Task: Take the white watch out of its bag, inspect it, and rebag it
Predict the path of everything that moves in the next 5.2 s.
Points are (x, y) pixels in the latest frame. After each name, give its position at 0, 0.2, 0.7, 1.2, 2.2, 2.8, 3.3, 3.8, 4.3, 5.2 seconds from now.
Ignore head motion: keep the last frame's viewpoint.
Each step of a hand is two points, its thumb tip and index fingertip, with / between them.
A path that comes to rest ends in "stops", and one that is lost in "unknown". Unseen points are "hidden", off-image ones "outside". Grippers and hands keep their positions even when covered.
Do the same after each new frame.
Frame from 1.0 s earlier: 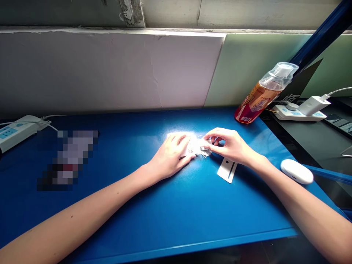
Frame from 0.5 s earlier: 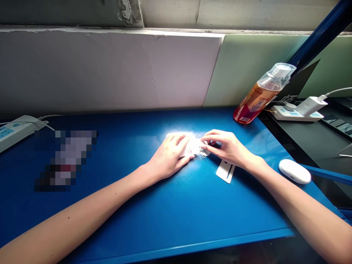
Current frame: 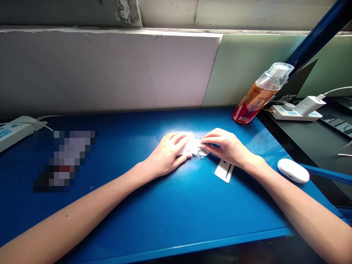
right hand: (202, 146)/(200, 147) (202, 147)/(199, 145) (205, 153)/(199, 150) (206, 145)/(199, 145) (199, 156)/(194, 148) (200, 152)/(194, 151) (200, 151)/(194, 151) (199, 153)/(195, 152) (198, 153)/(193, 150) (198, 151)/(188, 146)

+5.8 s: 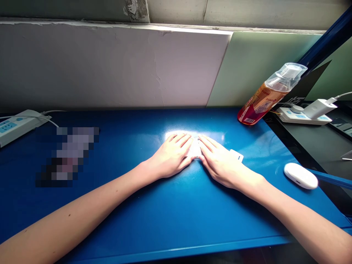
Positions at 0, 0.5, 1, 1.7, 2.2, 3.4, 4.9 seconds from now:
left hand: (196, 158)/(195, 142) (196, 157)/(195, 141) (197, 157)/(196, 140) (196, 158)/(195, 141) (196, 157)/(196, 144) (196, 158)/(196, 134) (191, 159)/(193, 142)
right hand: (200, 158)/(196, 144) (195, 166)/(195, 143) (196, 167)/(193, 145) (201, 156)/(199, 156) (198, 161)/(197, 160) (201, 164)/(196, 142) (211, 143)/(202, 135)

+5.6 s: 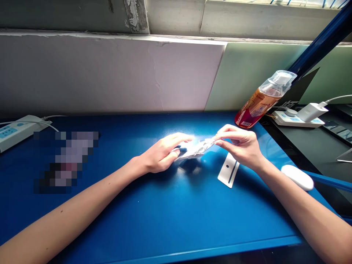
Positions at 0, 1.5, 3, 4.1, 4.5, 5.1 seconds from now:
left hand: (181, 153)/(194, 143) (193, 171)/(191, 140) (193, 176)/(191, 140) stops
right hand: (214, 143)/(212, 142) (203, 174)/(198, 139) (207, 173)/(201, 138) stops

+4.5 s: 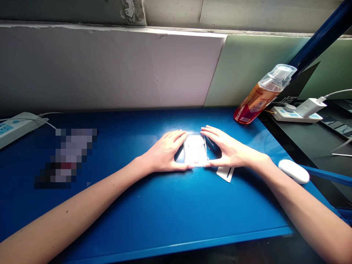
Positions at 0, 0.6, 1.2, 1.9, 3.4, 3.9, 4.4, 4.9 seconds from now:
left hand: (192, 170)/(188, 136) (193, 171)/(190, 136) (192, 169)/(190, 137) (185, 151)/(187, 132) (191, 162)/(187, 140) (191, 164)/(187, 141) (189, 162)/(184, 138) (185, 164)/(180, 139)
right hand: (205, 167)/(201, 133) (206, 167)/(201, 133) (206, 167)/(198, 134) (207, 147)/(206, 145) (205, 160)/(201, 138) (204, 161)/(201, 139) (205, 160)/(201, 139) (209, 161)/(203, 138)

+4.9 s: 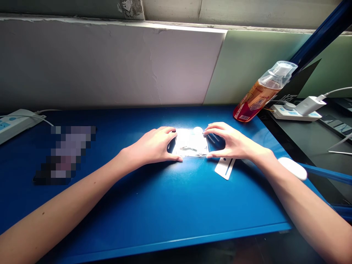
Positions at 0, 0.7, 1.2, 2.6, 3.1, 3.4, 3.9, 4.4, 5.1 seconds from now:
left hand: (184, 162)/(178, 137) (184, 162)/(179, 136) (186, 160)/(179, 137) (182, 166)/(175, 142) (177, 168)/(178, 138) (176, 165)/(174, 141) (176, 165)/(176, 140) (182, 164)/(181, 141) (180, 145)/(183, 141)
right hand: (208, 159)/(202, 136) (208, 159)/(200, 135) (207, 159)/(199, 135) (208, 164)/(199, 138) (207, 165)/(200, 138) (207, 164)/(200, 139) (207, 164)/(199, 138) (206, 164)/(198, 137) (206, 147)/(200, 143)

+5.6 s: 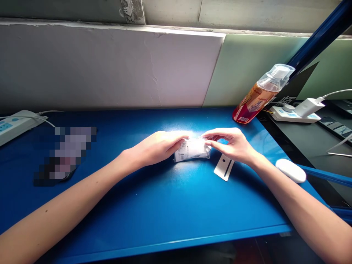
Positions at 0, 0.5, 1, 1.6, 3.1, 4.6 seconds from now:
left hand: (182, 144)/(188, 140) (184, 167)/(188, 142) (185, 165)/(187, 146) (179, 166)/(178, 144) (188, 164)/(187, 142) (187, 166)/(189, 142)
right hand: (205, 143)/(201, 139) (203, 145)/(201, 140) (200, 165)/(194, 143) (200, 164)/(194, 142) (204, 164)/(196, 140) (201, 163)/(195, 140)

